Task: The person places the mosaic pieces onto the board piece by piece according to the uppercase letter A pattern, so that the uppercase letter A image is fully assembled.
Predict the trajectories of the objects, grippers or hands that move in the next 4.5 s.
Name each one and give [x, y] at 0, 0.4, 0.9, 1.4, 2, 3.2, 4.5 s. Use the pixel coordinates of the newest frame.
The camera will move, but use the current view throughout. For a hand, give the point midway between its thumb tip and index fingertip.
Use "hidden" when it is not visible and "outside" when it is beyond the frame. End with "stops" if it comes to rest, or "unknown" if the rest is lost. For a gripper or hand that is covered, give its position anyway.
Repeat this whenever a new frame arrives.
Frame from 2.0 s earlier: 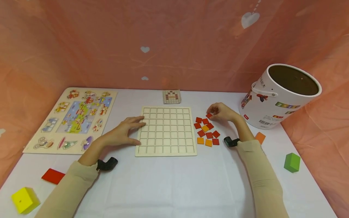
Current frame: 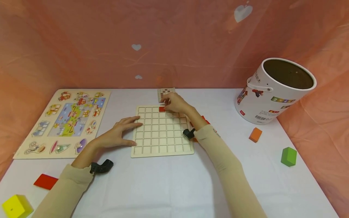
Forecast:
red square mosaic tile: [202, 119] [202, 119] [201, 119] [200, 114] [155, 113] stops
red square mosaic tile: [207, 124] [207, 124] [207, 124] [207, 124] [207, 124] [207, 124] [196, 115]
right hand: [160, 105] [184, 110] [197, 117] [194, 115] [153, 111] [175, 113] [191, 117]

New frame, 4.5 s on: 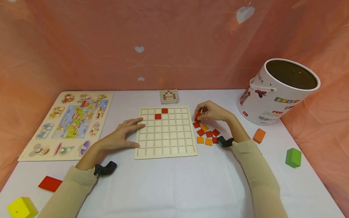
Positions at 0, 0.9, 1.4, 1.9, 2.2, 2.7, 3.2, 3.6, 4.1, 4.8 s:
red square mosaic tile: [198, 116] [172, 115] stops
red square mosaic tile: [197, 120] [197, 120] [197, 120] [197, 120] [197, 120] [198, 118] [200, 116] [175, 113] [153, 121] [151, 122]
right hand: [194, 119] [168, 115] [168, 115] [186, 114] [195, 118] [195, 119] [195, 119] [172, 112] [149, 120] [148, 121]

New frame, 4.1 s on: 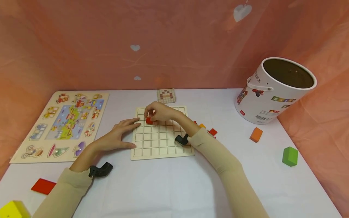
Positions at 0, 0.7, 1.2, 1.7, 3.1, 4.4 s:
red square mosaic tile: [213, 132] [213, 132] [213, 132] [213, 132] [151, 126] [147, 130]
right hand: [146, 119] [145, 121] [177, 116] [208, 131] [147, 125] [176, 123]

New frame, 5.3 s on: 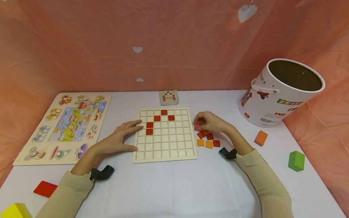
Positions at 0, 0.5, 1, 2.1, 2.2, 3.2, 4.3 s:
red square mosaic tile: [197, 127] [177, 126] [150, 136] [149, 139] stops
red square mosaic tile: [201, 135] [201, 135] [201, 135] [201, 135] [201, 135] [202, 134] [179, 122]
right hand: [194, 127] [173, 125] [147, 134] [170, 126] [179, 125] [197, 136] [175, 121]

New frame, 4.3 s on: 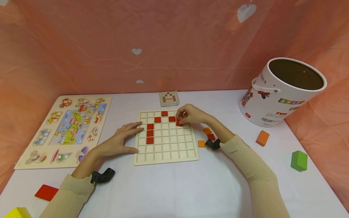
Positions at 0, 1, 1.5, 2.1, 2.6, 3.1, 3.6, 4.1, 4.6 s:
red square mosaic tile: [211, 137] [211, 137] [211, 137] [212, 138] [210, 131] [187, 130] [180, 131] stops
right hand: [176, 122] [197, 125] [207, 136] [208, 139] [205, 134] [183, 129] [177, 130] [179, 135] [182, 142]

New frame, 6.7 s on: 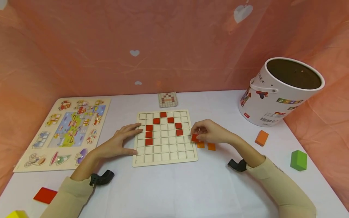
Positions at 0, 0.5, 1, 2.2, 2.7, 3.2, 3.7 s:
red square mosaic tile: [196, 138] [181, 138] [181, 138] [180, 140] [180, 140] [180, 140] hidden
orange square mosaic tile: [208, 131] [208, 131] [208, 131] [210, 133] [180, 129] [161, 134] [159, 133]
right hand: [192, 137] [178, 137] [181, 147] [206, 133] [177, 128] [158, 132] [159, 138]

